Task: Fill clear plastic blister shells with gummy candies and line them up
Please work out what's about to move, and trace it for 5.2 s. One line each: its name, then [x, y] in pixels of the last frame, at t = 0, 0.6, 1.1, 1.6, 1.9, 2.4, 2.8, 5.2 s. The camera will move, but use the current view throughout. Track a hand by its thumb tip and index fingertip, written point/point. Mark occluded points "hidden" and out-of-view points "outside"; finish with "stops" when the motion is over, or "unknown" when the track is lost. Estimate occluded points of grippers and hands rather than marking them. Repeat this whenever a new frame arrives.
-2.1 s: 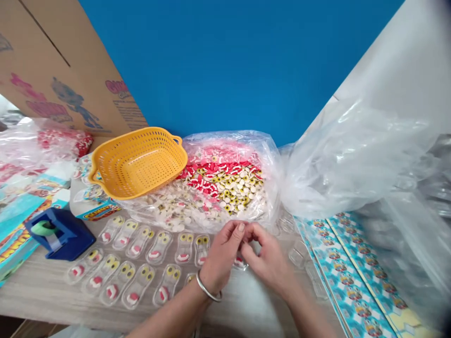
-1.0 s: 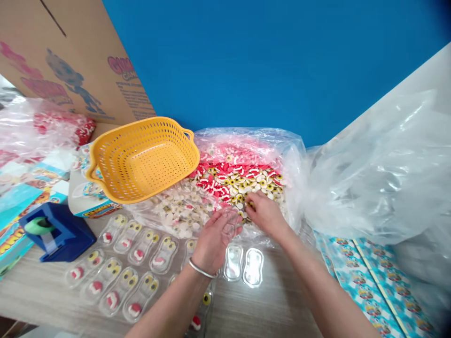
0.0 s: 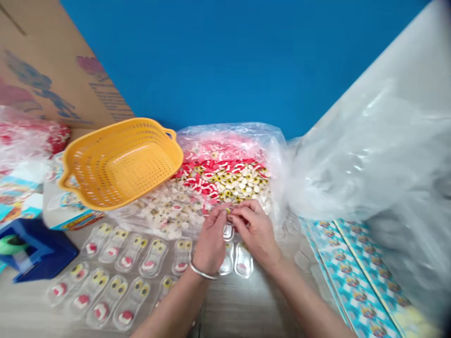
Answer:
clear plastic blister shell: [218, 224] [214, 225] [205, 223] [243, 233] [274, 245] [325, 250] [308, 251] [307, 260]
pair of yellow gummy eyes: [229, 210] [214, 215] [206, 212] [244, 219] [277, 233] [329, 239] [311, 239] [311, 252]
red and white gummy teeth: hidden hidden [215, 194] [242, 235] [276, 251] [322, 255] [305, 255] [304, 263]
right hand: [231, 215]/[229, 217] [233, 198]/[227, 196] [218, 194]/[213, 195] [249, 238]/[240, 237] [289, 253]/[281, 249] [314, 196]/[318, 188] [340, 189]/[333, 185] unknown

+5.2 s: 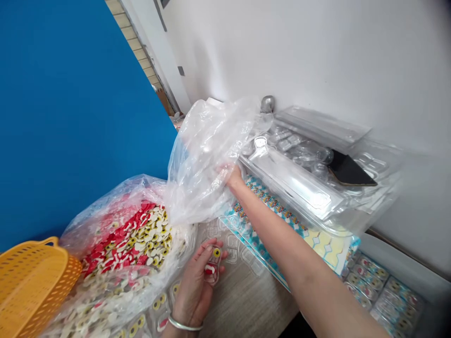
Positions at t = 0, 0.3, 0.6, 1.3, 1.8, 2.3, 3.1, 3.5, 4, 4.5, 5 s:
clear plastic blister shell: [213, 264] [222, 267] [233, 285] [219, 316] [211, 297] [215, 302] outside outside outside outside hidden
pair of yellow gummy eyes: [216, 253] [225, 255] [223, 260] [219, 270] [215, 279] [219, 284] outside outside outside outside hidden
red and white gummy teeth: [210, 269] [220, 274] [232, 297] [214, 333] [206, 309] [209, 316] hidden hidden outside hidden hidden
clear plastic blister lid: hidden hidden [240, 265] [236, 297] [225, 281] [240, 286] outside outside outside hidden hidden
left hand: [215, 247]/[215, 240] [226, 245]/[224, 238] [237, 260]/[237, 241] [229, 289]/[237, 270] [207, 267]/[219, 255] [199, 266]/[223, 258] outside/[200, 287] outside outside outside outside

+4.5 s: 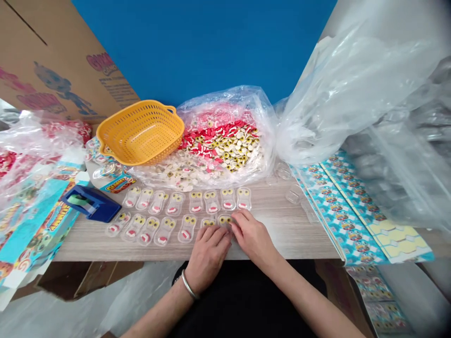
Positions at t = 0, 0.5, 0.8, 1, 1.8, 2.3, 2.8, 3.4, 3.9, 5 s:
clear plastic blister shell: hidden hidden [261, 192] [236, 184] [212, 171] [212, 170] [224, 168] [225, 173] [212, 170] [292, 186]
pair of yellow gummy eyes: hidden hidden hidden hidden hidden hidden [226, 164] [224, 166] [210, 164] [293, 179]
red and white gummy teeth: hidden hidden hidden hidden hidden hidden hidden hidden [219, 156] [286, 191]
left hand: [228, 244]/[235, 236] [248, 232]/[253, 223] [264, 188]/[263, 186] [240, 173]/[236, 173] [216, 160]/[216, 164] [216, 161]/[217, 164] [220, 157]/[233, 165] [223, 162]/[228, 168] [210, 162]/[214, 166] [289, 179]/[292, 178]
right hand: [233, 224]/[228, 222] [293, 200]/[289, 201] [261, 211]/[256, 210] [254, 177]/[248, 175] [231, 157]/[228, 159] [231, 156]/[230, 156] [228, 168]/[223, 170] [230, 166]/[225, 167] [223, 157]/[221, 158] [330, 147]/[322, 145]

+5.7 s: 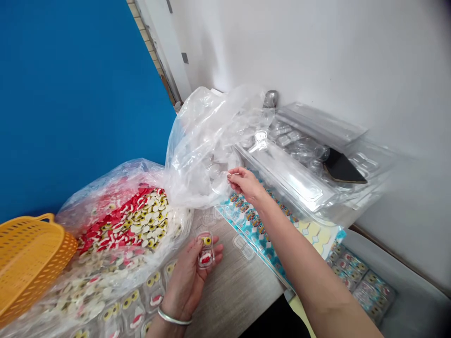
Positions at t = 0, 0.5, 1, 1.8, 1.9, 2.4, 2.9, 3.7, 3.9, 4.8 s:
clear plastic blister shell: [205, 251] [217, 257] [217, 276] [191, 270] [190, 268] stops
clear plastic blister shell: hidden hidden hidden hidden hidden hidden [170, 269] [123, 272] [122, 274] hidden
pair of yellow gummy eyes: [206, 241] [216, 246] [217, 263] [191, 263] [189, 261] stops
red and white gummy teeth: [205, 258] [217, 267] hidden hidden hidden hidden hidden [165, 286] stops
pair of yellow gummy eyes: hidden hidden hidden hidden hidden hidden hidden [136, 247] [130, 258] hidden
clear plastic blister lid: [225, 178] [221, 256] [216, 277] [190, 271] [189, 269] hidden hidden hidden hidden hidden
left hand: [206, 240]/[209, 236] [202, 239]/[223, 237] [227, 284]/[227, 257] [193, 312]/[198, 291] [193, 306]/[202, 287] [203, 293]/[209, 281] [163, 264]/[172, 257] [109, 262]/[131, 252] [108, 260]/[132, 250] unknown
right hand: [225, 177]/[228, 175] [221, 242]/[220, 239] [217, 259]/[216, 253] [198, 256]/[195, 262] [194, 252]/[191, 257] [239, 259]/[243, 259] [176, 288]/[173, 298] [136, 249]/[140, 247] [136, 258]/[133, 261] [134, 247]/[131, 250]

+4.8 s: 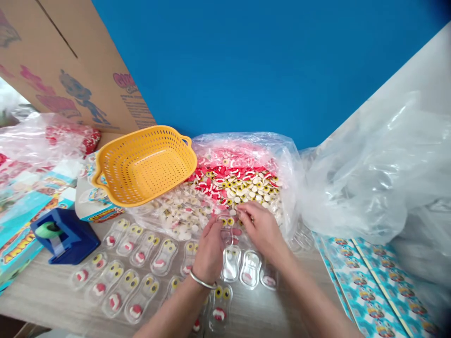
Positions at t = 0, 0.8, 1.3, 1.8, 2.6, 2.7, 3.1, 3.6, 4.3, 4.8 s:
clear plastic blister shell: hidden [226, 227] [288, 262] [309, 273] [326, 281] [337, 295] [324, 312] [315, 325] [318, 325] [313, 314]
pair of yellow gummy eyes: hidden [227, 217] [291, 251] [312, 262] [325, 270] [336, 281] [326, 298] [317, 306] [318, 310] [314, 298]
red and white gummy teeth: hidden [239, 198] [268, 235] [306, 283] [325, 294] [338, 309] [328, 322] outside outside [313, 325]
clear plastic blister lid: hidden hidden hidden hidden [382, 270] [374, 277] [349, 297] [315, 325] [343, 335] hidden
right hand: [239, 213]/[233, 213] [243, 205]/[235, 203] [288, 271]/[280, 270] [346, 201]/[345, 197] [389, 277]/[376, 264] [357, 305]/[344, 293] outside/[319, 317] [326, 317]/[320, 302] [352, 317]/[343, 304] [340, 326]/[332, 316]

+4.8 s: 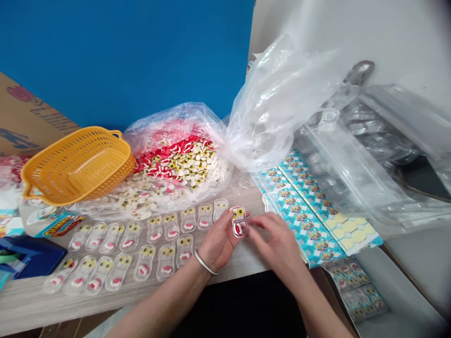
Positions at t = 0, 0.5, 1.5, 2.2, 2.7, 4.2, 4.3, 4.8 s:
clear plastic blister shell: [238, 223] [238, 226] [240, 223] [239, 226] [209, 253] [205, 246] stops
pair of yellow gummy eyes: [238, 213] [238, 219] [238, 214] [238, 218] [209, 243] [201, 237] stops
red and white gummy teeth: [238, 229] [238, 237] [241, 231] [239, 234] hidden [205, 256] stops
clear plastic blister lid: hidden hidden [275, 206] [239, 226] [209, 253] [205, 246] stops
left hand: [236, 211]/[241, 210] [248, 219]/[245, 218] [243, 219]/[242, 214] [243, 219]/[242, 216] [207, 252]/[205, 232] [179, 188]/[181, 190] [177, 188]/[179, 190] [175, 184]/[183, 184]
right hand: [255, 222]/[252, 219] [243, 239]/[239, 238] [273, 210]/[276, 203] [245, 228]/[246, 220] [215, 252]/[215, 250] [205, 173]/[202, 177] [205, 174]/[202, 177] [198, 174]/[195, 174]

